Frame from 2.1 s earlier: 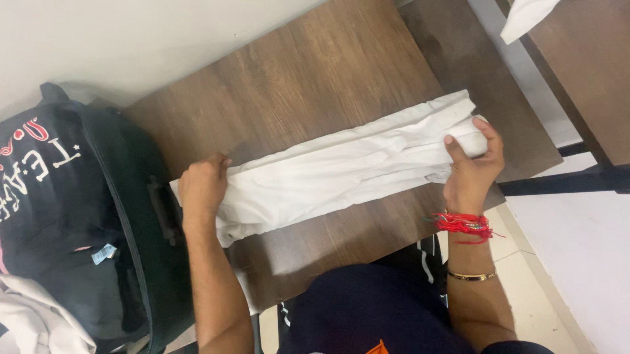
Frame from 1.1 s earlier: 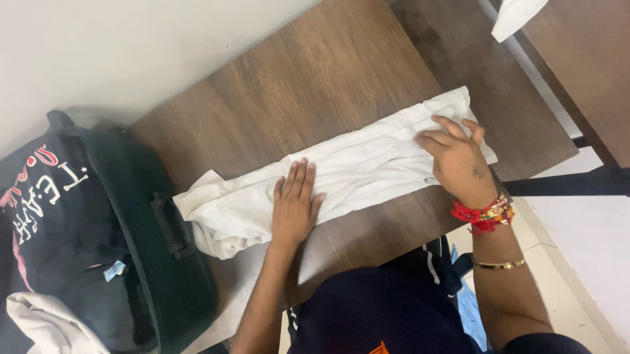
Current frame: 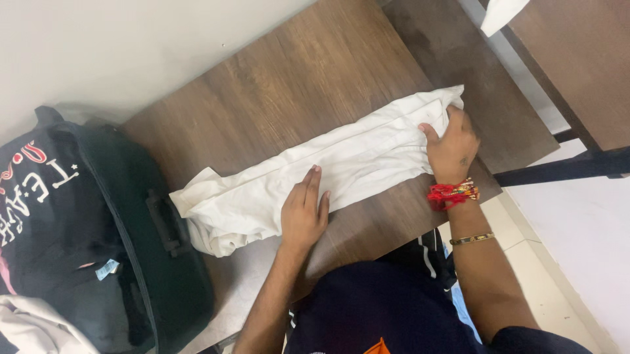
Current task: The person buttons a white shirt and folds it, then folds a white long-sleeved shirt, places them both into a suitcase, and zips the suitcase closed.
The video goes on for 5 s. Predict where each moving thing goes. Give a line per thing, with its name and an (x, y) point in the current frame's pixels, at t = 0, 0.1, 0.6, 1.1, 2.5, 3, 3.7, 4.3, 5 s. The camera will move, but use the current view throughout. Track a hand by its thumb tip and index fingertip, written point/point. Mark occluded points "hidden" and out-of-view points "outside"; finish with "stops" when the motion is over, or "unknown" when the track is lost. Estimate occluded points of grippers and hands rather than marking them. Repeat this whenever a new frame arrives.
white collared button-up shirt: (320, 169) (322, 168) (291, 183) (298, 179) (303, 177) (300, 174) (303, 180) (295, 159) (294, 168)
left hand: (327, 194)/(317, 167) (328, 194)/(316, 168) (317, 199)/(303, 175) (307, 206)/(302, 192) (273, 201)/(242, 185) (311, 192)/(294, 163) (324, 226)/(300, 192) (294, 185)/(285, 173) (292, 188)/(259, 180)
right hand: (420, 126)/(446, 106) (424, 124)/(440, 104) (328, 191)/(317, 169) (382, 148)/(400, 131) (346, 174)/(353, 145) (310, 177)/(305, 147) (352, 177)/(368, 150) (337, 133)/(333, 112) (327, 169)/(346, 138)

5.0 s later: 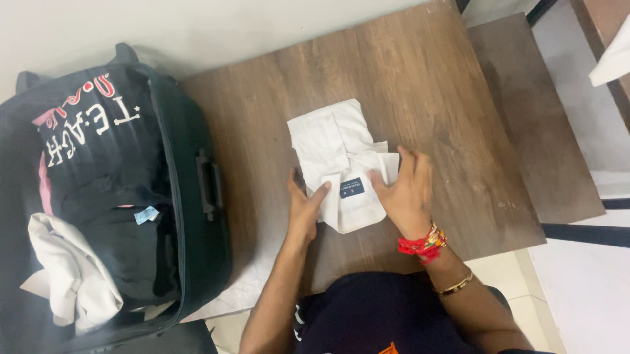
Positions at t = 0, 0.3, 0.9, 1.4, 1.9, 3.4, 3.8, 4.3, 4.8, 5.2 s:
white collared button-up shirt: (341, 165) (337, 163) (337, 162) (335, 173) (309, 191) (73, 238) stops
white long-sleeved shirt with hamster print: (614, 61) (614, 61) (614, 61) (614, 61) (614, 61) (614, 61) (614, 61) outside (419, 150) (406, 155)
left hand: (330, 184)/(295, 169) (341, 195)/(315, 178) (344, 201)/(337, 190) (329, 193)/(309, 189) (289, 196)/(280, 177) (508, 197)/(514, 162) (454, 175)/(451, 141) (365, 153)/(355, 127) (353, 194)/(334, 161) (358, 190)/(346, 158)
right hand: (372, 174)/(400, 148) (376, 178)/(379, 164) (362, 198)/(360, 185) (362, 190)/(374, 172) (332, 182)/(330, 174) (582, 105)/outside (581, 88)/(629, 62) (412, 151)/(406, 134) (323, 302)/(312, 274) (361, 222)/(361, 189)

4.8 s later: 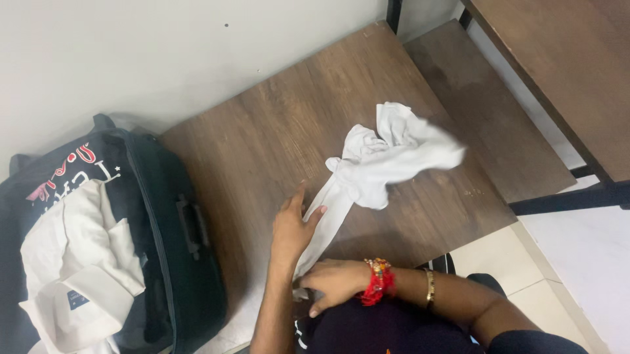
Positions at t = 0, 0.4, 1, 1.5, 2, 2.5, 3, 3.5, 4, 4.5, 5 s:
white long-sleeved shirt with hamster print: (384, 159) (373, 166) (350, 173) (350, 174) (357, 173) (348, 103) (343, 195) (454, 49) (323, 163) (322, 172) (328, 174)
left hand: (323, 208)/(302, 182) (331, 205)/(313, 177) (258, 205)/(254, 202) (279, 191)/(262, 173) (313, 174)/(308, 156) (236, 102)/(228, 100) (187, 128)/(198, 113) outside (207, 159)/(195, 140) (291, 241)/(264, 218) (288, 259)/(247, 217)
right hand: (312, 317)/(300, 292) (333, 232)/(328, 203) (386, 175)/(380, 164) (416, 162)/(417, 152) (411, 176)/(411, 160) (458, 76)/(450, 52) (454, 112)/(446, 111) (569, 128)/(581, 98) (305, 271)/(295, 249) (422, 180)/(430, 179) (384, 100)/(393, 95)

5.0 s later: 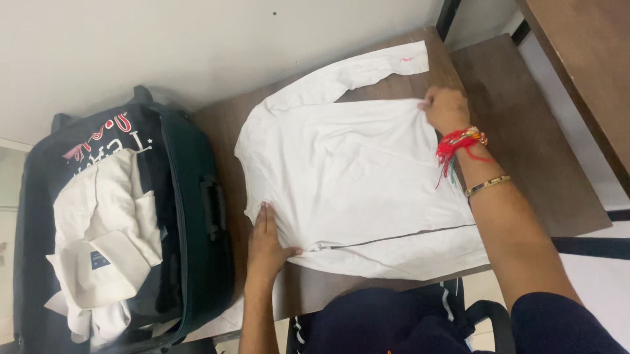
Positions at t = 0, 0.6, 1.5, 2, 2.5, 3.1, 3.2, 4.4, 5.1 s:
white long-sleeved shirt with hamster print: (349, 172) (352, 171) (364, 163) (364, 140) (360, 139) (360, 144) (361, 143) (366, 145) (369, 142)
left hand: (300, 253)/(265, 204) (291, 236)/(256, 223) (283, 236)/(287, 234) (271, 188)/(267, 178) (298, 190)/(299, 170) (307, 182)/(309, 153) (306, 179)/(306, 154) (281, 188)/(284, 180) (284, 149)/(283, 139)
right hand: (420, 103)/(431, 99) (443, 208)/(471, 191) (487, 203)/(510, 198) (474, 147)/(493, 137) (363, 258)/(377, 246) (430, 184)/(412, 171) (431, 186)/(414, 168) (465, 143)/(476, 122) (450, 123)/(457, 109)

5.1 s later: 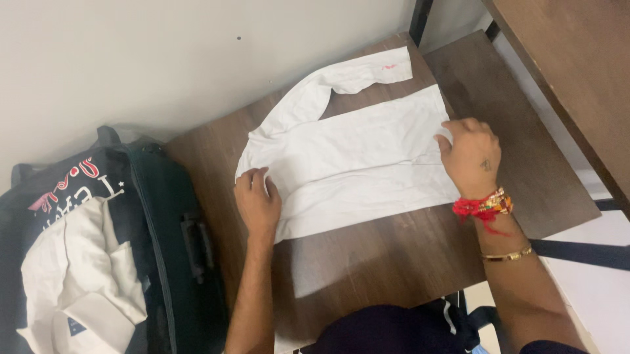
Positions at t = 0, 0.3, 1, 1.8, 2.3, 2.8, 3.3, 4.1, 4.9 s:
white long-sleeved shirt with hamster print: (354, 165) (360, 164) (356, 189) (351, 193) (344, 195) (356, 193) (355, 187) (355, 186) (333, 200)
left hand: (268, 179)/(266, 168) (275, 129)/(257, 112) (264, 219)/(263, 210) (273, 229)/(269, 223) (268, 223)/(266, 214) (271, 219)/(270, 214) (267, 221)/(267, 214) (265, 225)/(270, 213) (302, 215)/(301, 198)
right hand: (436, 139)/(442, 125) (427, 100)/(423, 76) (473, 190)/(464, 182) (322, 84)/(333, 86) (440, 139)/(439, 127) (469, 150)/(479, 134) (462, 177)/(480, 160) (443, 181)/(472, 171) (373, 206)/(376, 174)

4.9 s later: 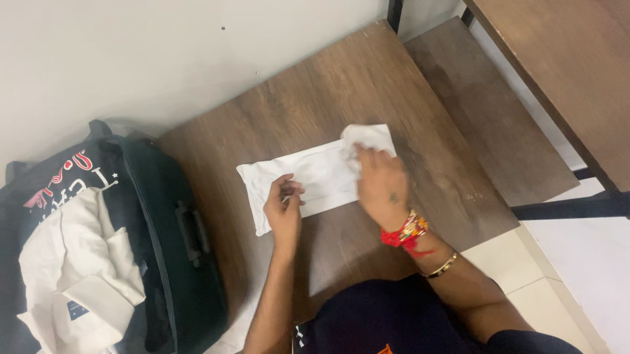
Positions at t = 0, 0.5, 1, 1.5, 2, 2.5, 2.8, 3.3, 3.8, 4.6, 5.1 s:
white long-sleeved shirt with hamster print: (323, 177) (315, 182) (346, 168) (336, 172) (314, 186) (311, 184) (324, 185) (349, 174) (328, 183) (322, 185) (326, 189)
left hand: (295, 195)/(293, 178) (342, 194)/(344, 180) (376, 152)/(384, 152) (322, 171)/(322, 166) (290, 198)/(265, 180) (319, 192)/(304, 167) (330, 193)/(313, 166) (336, 201)/(325, 176) (325, 204)/(300, 185) (321, 213)/(301, 176) (321, 207)/(318, 192)
right hand: (361, 179)/(361, 147) (381, 164)/(403, 147) (407, 147)/(420, 134) (319, 242)/(318, 218) (352, 191)/(352, 175) (316, 181)/(320, 150) (342, 186)/(362, 153) (368, 181)/(374, 151) (367, 173)/(376, 152) (358, 196)/(338, 178) (359, 185)/(364, 177)

